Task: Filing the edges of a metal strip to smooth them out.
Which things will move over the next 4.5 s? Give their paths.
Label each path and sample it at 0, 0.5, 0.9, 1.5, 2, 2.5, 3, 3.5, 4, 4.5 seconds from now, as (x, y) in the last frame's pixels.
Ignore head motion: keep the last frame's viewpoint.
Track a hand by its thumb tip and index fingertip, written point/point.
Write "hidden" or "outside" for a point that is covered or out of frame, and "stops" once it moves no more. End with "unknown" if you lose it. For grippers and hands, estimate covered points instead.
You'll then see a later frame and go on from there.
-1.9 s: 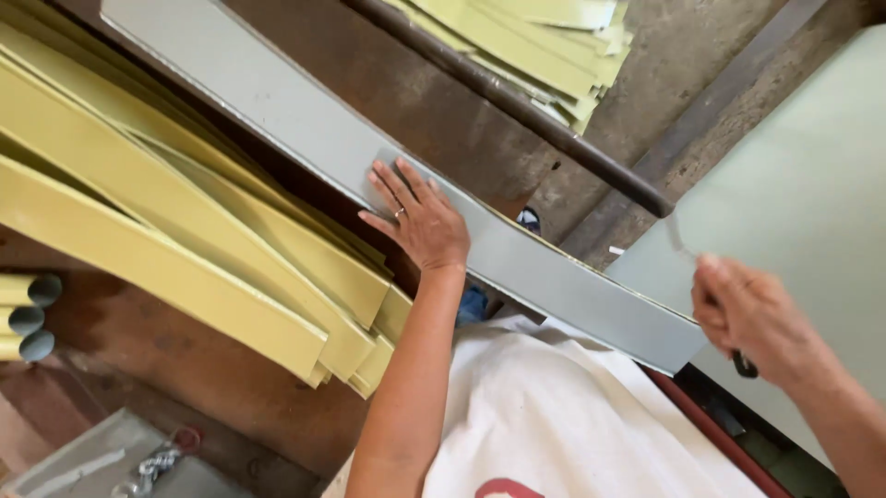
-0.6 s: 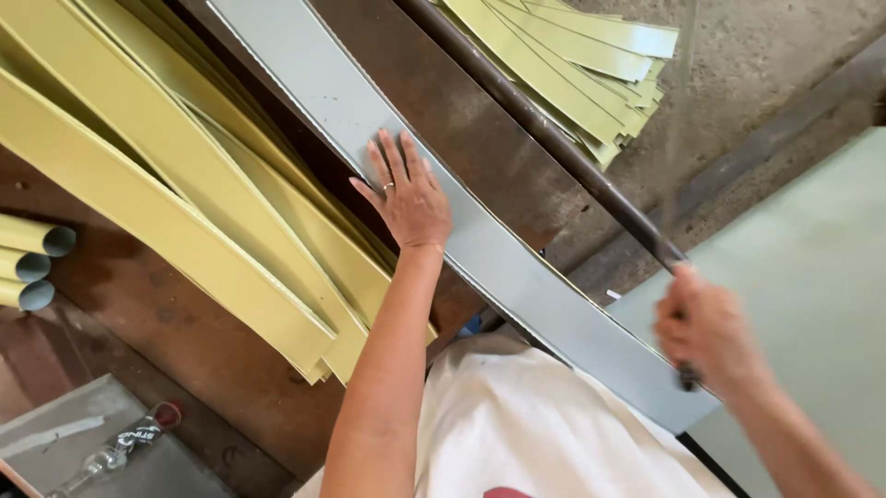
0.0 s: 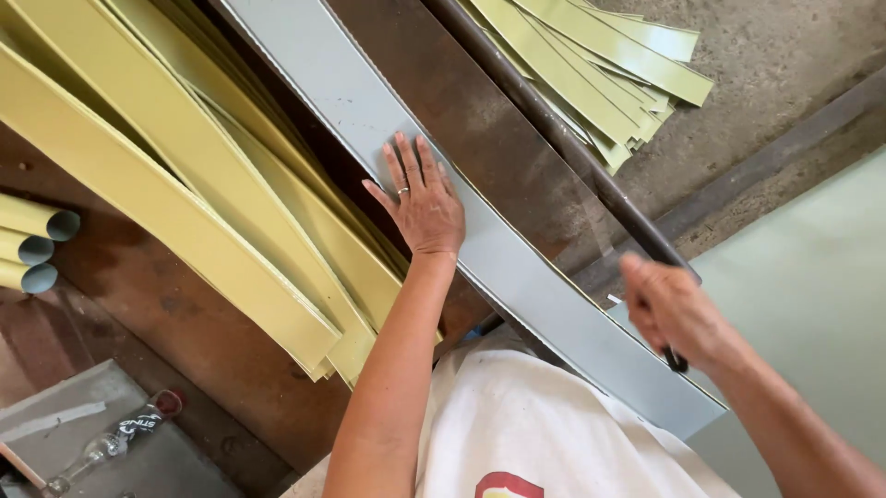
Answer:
curved gray metal strip: (460, 221) (496, 256) (481, 245) (493, 256) (509, 278) (549, 326) (546, 307) (538, 302) (551, 305) (545, 309)
flat metal file with black handle: (609, 249) (597, 235) (653, 292) (649, 214) (581, 231) (636, 275) (633, 322) (555, 241) (574, 300) (624, 210)
left hand: (436, 171)/(415, 137) (467, 207)/(445, 173) (434, 170)/(411, 139) (448, 177)/(423, 145) (445, 181)/(422, 149) (450, 190)/(428, 153) (453, 190)/(428, 158) (451, 189)/(426, 157) (456, 188)/(431, 155) (410, 163)/(386, 132)
right hand: (606, 276)/(630, 320) (626, 320)/(658, 353) (678, 297)/(667, 336) (652, 266)/(657, 316) (578, 305)/(619, 318) (633, 363)/(669, 382) (653, 339)/(651, 375) (615, 327)/(631, 368) (604, 310)/(613, 355) (644, 270)/(641, 311)

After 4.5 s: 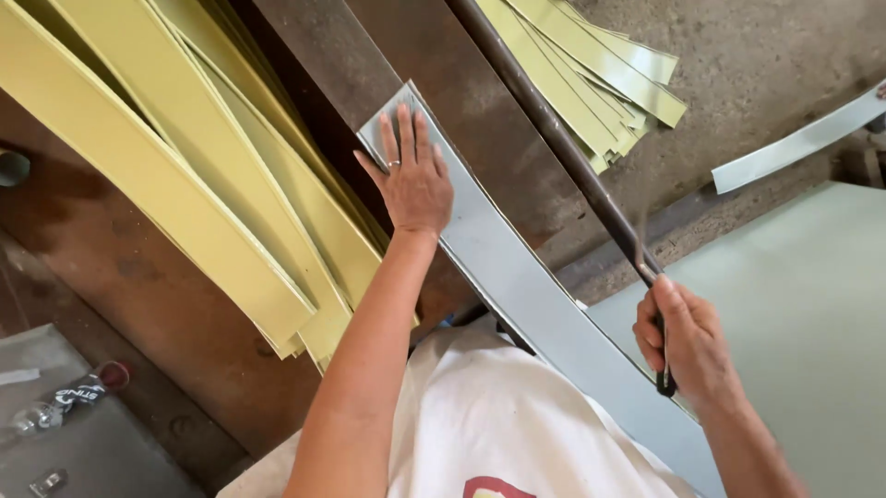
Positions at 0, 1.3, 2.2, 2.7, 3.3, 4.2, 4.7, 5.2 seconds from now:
curved gray metal strip: (547, 318) (540, 300) (545, 313) (519, 270) (369, 120) (363, 124) stops
flat metal file with black handle: (642, 228) (524, 189) (521, 198) (581, 167) (506, 253) (534, 195) (557, 245) (541, 232)
left hand: (433, 153)/(415, 119) (433, 154)/(414, 118) (429, 157)/(412, 119) (519, 306)/(486, 322) (360, 151)/(363, 142) (416, 192)/(407, 216) (416, 189)/(409, 209) (413, 191)/(407, 208)
right hand: (656, 288)/(646, 328) (564, 260)/(579, 295) (561, 267)/(578, 299) (567, 270)/(589, 272) (563, 331)/(580, 327) (578, 320)/(599, 332) (585, 342)/(607, 331) (575, 332)/(603, 341)

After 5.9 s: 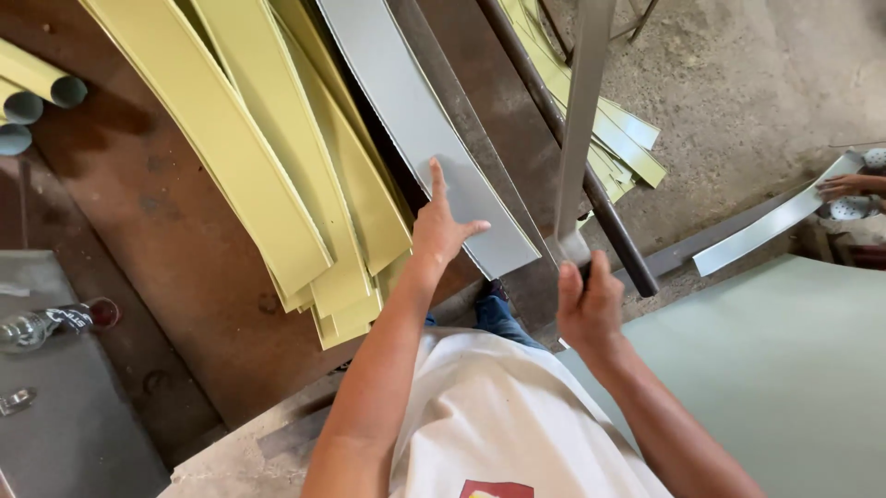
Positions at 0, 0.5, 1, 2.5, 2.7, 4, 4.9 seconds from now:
curved gray metal strip: (399, 90) (400, 94) (414, 127) (420, 118) (421, 127) (457, 157) (466, 196)
flat metal file with black handle: (576, 145) (512, 204) (528, 235) (526, 166) (514, 209) (523, 208) (529, 171)
left hand: (486, 227)/(425, 159) (487, 232)/(434, 160) (509, 286)/(465, 208) (472, 212)/(431, 131) (479, 225)/(439, 151) (482, 209)/(435, 133) (468, 202)/(422, 119)
right hand: (562, 262)/(580, 275) (545, 284)/(569, 296) (556, 317)/(581, 332) (535, 267)/(560, 286) (538, 281)/(561, 297) (551, 285)/(577, 303) (542, 269)/(566, 291)

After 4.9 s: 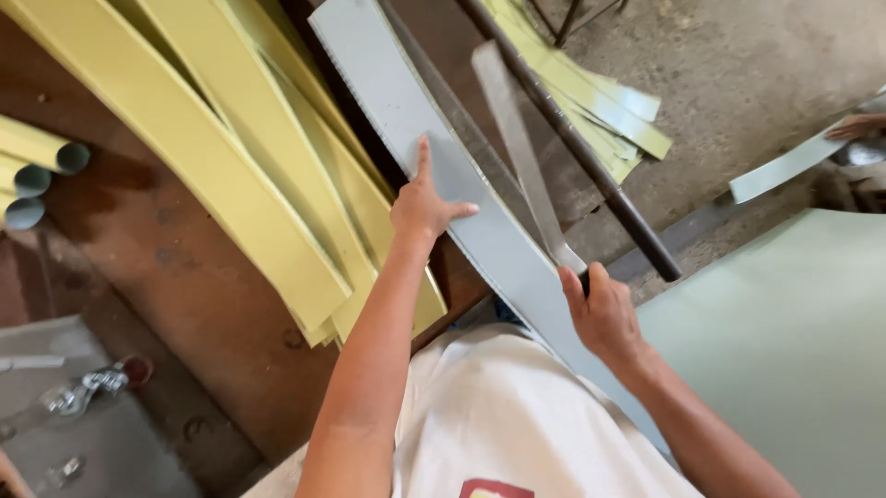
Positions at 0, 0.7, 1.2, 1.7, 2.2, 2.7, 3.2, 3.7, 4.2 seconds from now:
curved gray metal strip: (471, 214) (470, 224) (486, 242) (481, 241) (483, 242) (492, 251) (484, 244) (489, 242) (502, 255)
flat metal file with black handle: (530, 180) (546, 173) (526, 244) (486, 196) (496, 144) (475, 162) (445, 72) (427, 113) (572, 217)
left hand: (474, 221)/(413, 145) (473, 217)/(410, 140) (462, 217)/(397, 135) (460, 215)/(391, 121) (460, 216)/(393, 123) (440, 191)/(378, 91) stops
right hand: (561, 277)/(588, 294) (573, 280)/(599, 297) (562, 324)/(585, 335) (528, 267)/(555, 276) (531, 244)/(559, 258) (514, 247)/(539, 271) (478, 168)/(507, 184) (477, 183)/(504, 193) (575, 310)/(617, 311)

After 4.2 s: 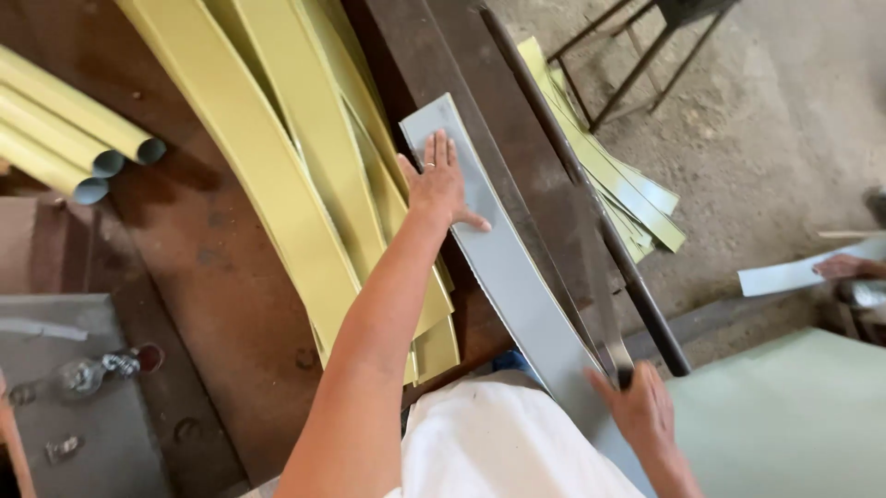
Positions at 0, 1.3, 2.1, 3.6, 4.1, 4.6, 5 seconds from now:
curved gray metal strip: (529, 307) (436, 159) (444, 153) (452, 170) stops
flat metal file with black handle: (601, 284) (556, 286) (586, 321) (539, 324) (598, 287) (555, 290) (605, 287)
left hand: (484, 232)/(446, 133) (464, 214)/(434, 221) (515, 265)/(507, 233) (507, 261)/(495, 230) stops
right hand: (589, 375)/(630, 385) (585, 359)/(602, 364) (625, 392)/(627, 422) (577, 393)/(598, 415) (610, 331)/(608, 361) (599, 351)/(608, 377) (623, 320)/(616, 353)

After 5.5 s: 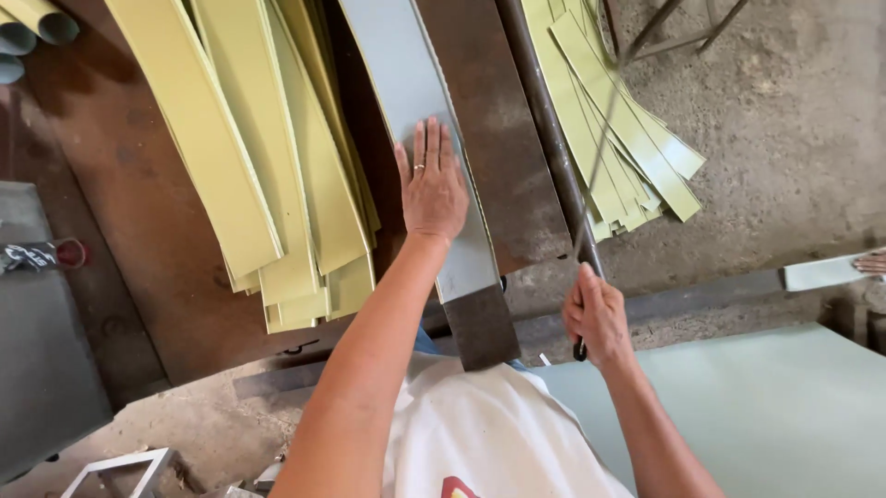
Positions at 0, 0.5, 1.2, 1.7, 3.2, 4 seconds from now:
curved gray metal strip: (413, 97) (410, 91) (414, 125) (427, 130) stops
flat metal file with black handle: (595, 173) (486, 212) (581, 298) (501, 313) (500, 277) (522, 265)
left hand: (455, 166)/(441, 129) (455, 167)/(441, 129) (497, 284)/(462, 181) (489, 313)/(470, 197) (474, 286)/(448, 170) (472, 286)/(450, 167)
right hand: (589, 269)/(580, 301) (523, 278)/(534, 298) (536, 385)/(564, 408) (515, 415)/(505, 436) (500, 383)/(501, 417) (511, 344)/(503, 366)

